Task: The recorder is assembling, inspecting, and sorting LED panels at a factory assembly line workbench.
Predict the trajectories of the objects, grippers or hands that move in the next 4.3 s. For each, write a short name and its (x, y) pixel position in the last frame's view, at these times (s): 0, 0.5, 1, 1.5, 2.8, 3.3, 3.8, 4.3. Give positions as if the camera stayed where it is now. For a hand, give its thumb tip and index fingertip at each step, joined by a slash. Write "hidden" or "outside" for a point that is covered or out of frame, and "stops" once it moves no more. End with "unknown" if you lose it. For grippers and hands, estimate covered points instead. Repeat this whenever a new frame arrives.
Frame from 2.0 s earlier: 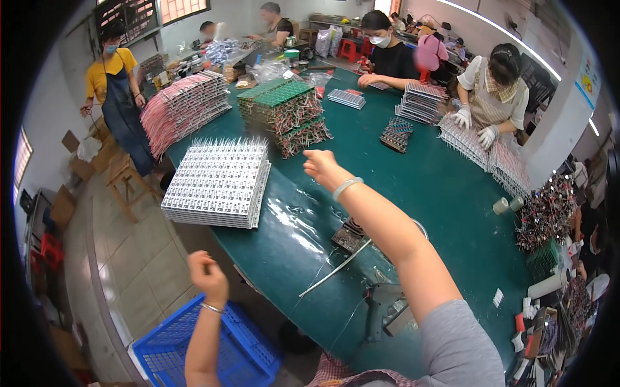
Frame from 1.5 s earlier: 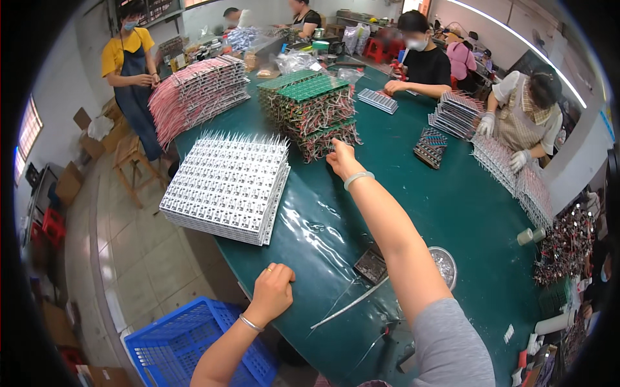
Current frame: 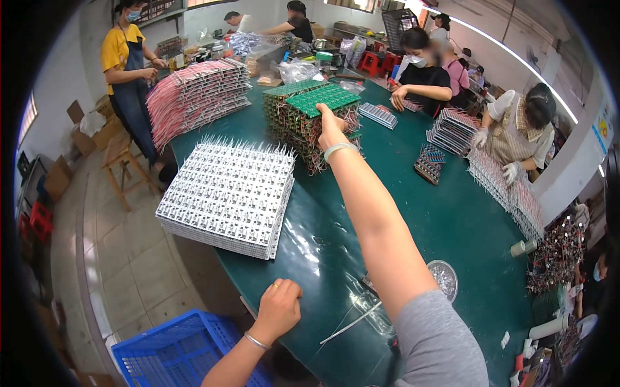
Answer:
stack of green wired circuit boards: (323, 108) (323, 113) (330, 114) (332, 119) (505, 274) (510, 277) stops
short stack of green wired circuit boards: (318, 158) (318, 158) (318, 158) (318, 158) (318, 158) (318, 158) (331, 144) (323, 137)
left hand: (292, 297)/(298, 295) (289, 298)/(296, 295) (298, 101)/(295, 106) (302, 119)/(300, 123) (501, 273)/(480, 267) (292, 283)/(291, 279) (294, 285)/(296, 281) (290, 287)/(293, 284)
right hand: (317, 108)/(338, 125) (317, 118)/(337, 127) (320, 119)/(338, 129) (336, 129)/(345, 129) (508, 276)/(501, 272) (447, 214)/(440, 207) (340, 137)/(339, 148) (326, 130)/(331, 140)

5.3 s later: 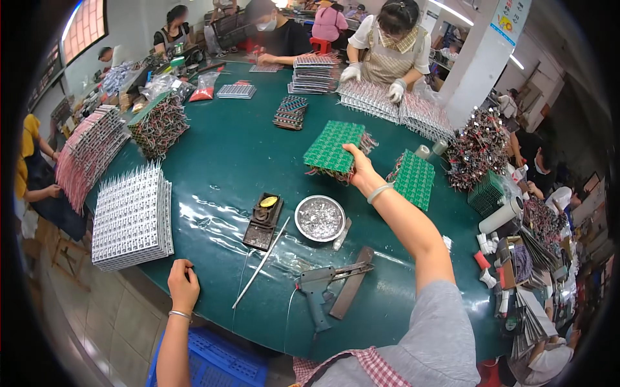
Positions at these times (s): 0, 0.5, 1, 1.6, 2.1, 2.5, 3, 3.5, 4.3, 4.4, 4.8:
stack of green wired circuit boards: (412, 181) (412, 181) (412, 181) (407, 182) (355, 163) stops
short stack of green wired circuit boards: (335, 149) (309, 155) stops
right hand: (343, 146)/(342, 146) (319, 152)/(316, 153) (331, 149)/(341, 153) (423, 173)/(411, 173) (373, 152)/(363, 154) (392, 133)/(411, 132) (179, 151)/(180, 150) (170, 149)/(168, 148) (158, 136)/(178, 138) stops

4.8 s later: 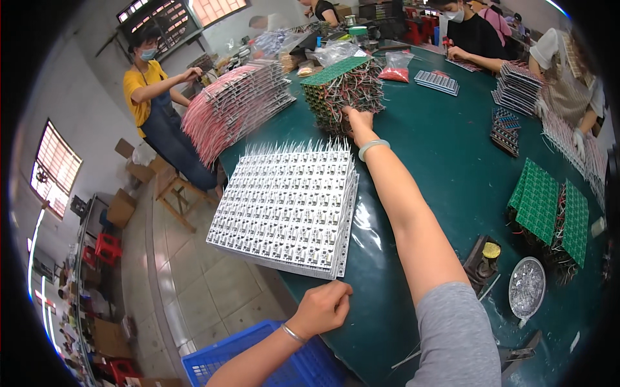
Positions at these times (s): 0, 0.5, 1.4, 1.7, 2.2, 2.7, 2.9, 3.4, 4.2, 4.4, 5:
thick stack of green wired circuit boards: (342, 82) (338, 83) (345, 81) (344, 83) (364, 78) (395, 125) (405, 132) (423, 143) stops
small stack of green wired circuit boards: (343, 112) (340, 113) (347, 111) (347, 112) (366, 110) (396, 166) (409, 176) (421, 204) stops
left hand: (345, 296)/(348, 294) (345, 297)/(348, 295) (345, 296)/(349, 294) (347, 295)/(350, 293) (355, 289)/(358, 288) (340, 291)/(342, 291) (340, 290)/(342, 288) (346, 290)/(347, 288) (294, 272)/(300, 247) (302, 278)/(301, 249) (240, 276)/(234, 248)
right hand: (342, 110)/(360, 113) (335, 110)/(359, 116) (338, 110)/(351, 109) (340, 110)/(348, 109) (375, 107)/(373, 108) (404, 165)/(400, 164) (415, 176)/(411, 175) (460, 187)/(464, 180) (412, 174)/(416, 151) (414, 175)/(418, 151) (422, 166)/(426, 142)

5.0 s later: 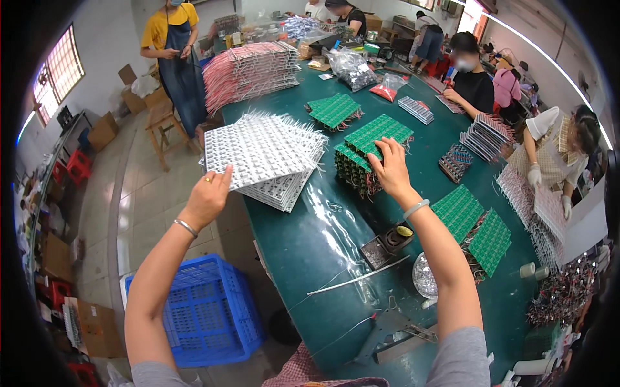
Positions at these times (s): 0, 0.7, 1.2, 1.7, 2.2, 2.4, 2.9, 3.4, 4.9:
stack of white LED panels: (263, 156) (262, 152) (261, 158) (260, 158) (265, 156) (274, 154) (269, 156) (261, 158) (262, 132)
left hand: (223, 188)/(229, 164) (294, 194)/(285, 172) (273, 187)/(274, 171) (273, 186)/(275, 171) (270, 187)/(266, 187) (266, 185)/(261, 187) (225, 189)/(219, 184) (221, 163)/(226, 166) (339, 122)/(339, 126)

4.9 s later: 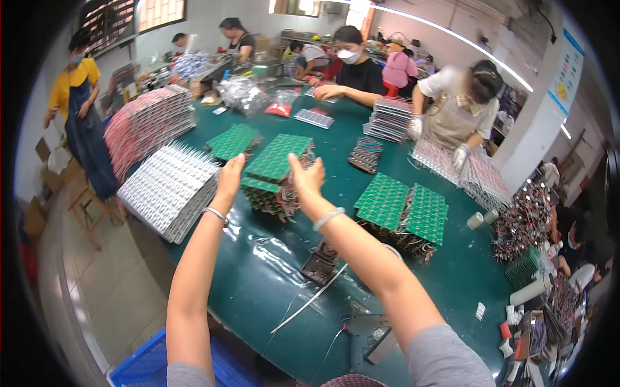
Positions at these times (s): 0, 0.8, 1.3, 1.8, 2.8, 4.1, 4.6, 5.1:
thick stack of green wired circuit boards: (278, 163) (284, 160) (274, 168) (308, 148) (395, 189) stops
small stack of green wired circuit boards: (270, 198) (270, 198) (270, 198) (270, 198) (270, 198) (288, 185) (277, 186) (295, 187)
left hand: (239, 154)/(241, 158) (263, 166)/(260, 171) (251, 176)/(252, 175) (277, 153)/(277, 157) (368, 184)/(364, 176) (288, 197)/(271, 169) (262, 184)/(252, 186) (279, 181)/(274, 186)
right hand: (288, 157)/(321, 160) (282, 173)/(288, 165) (270, 179)/(288, 170) (304, 164)/(311, 149) (402, 199)/(405, 185) unknown

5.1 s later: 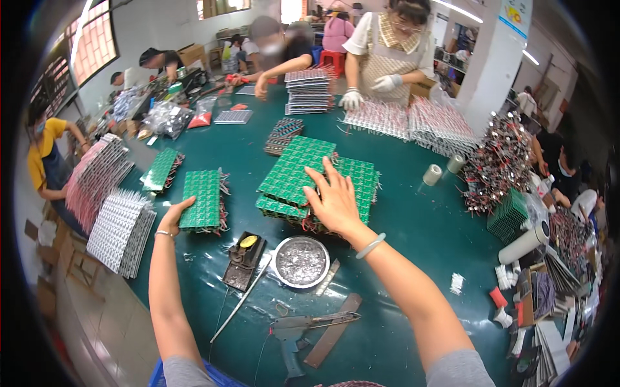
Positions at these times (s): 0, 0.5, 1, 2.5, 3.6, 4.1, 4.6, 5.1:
small stack of green wired circuit boards: (202, 200) (228, 192) (249, 188) (244, 197) (244, 197) (244, 197) hidden hidden
thin stack of green wired circuit boards: (162, 170) (162, 170) (162, 170) (164, 168) (177, 180) (235, 174) (240, 178) (240, 178)
left hand: (194, 198)/(196, 201) (215, 192)/(216, 196) (238, 186)/(237, 194) (158, 178)/(158, 180) (169, 188)/(167, 188) (218, 185)/(216, 183) (211, 207)/(206, 202) outside
right hand: (306, 191)/(310, 170) (299, 120)/(323, 78) (367, 161)/(404, 136) (314, 202)/(320, 174) (311, 200)/(318, 172) unknown

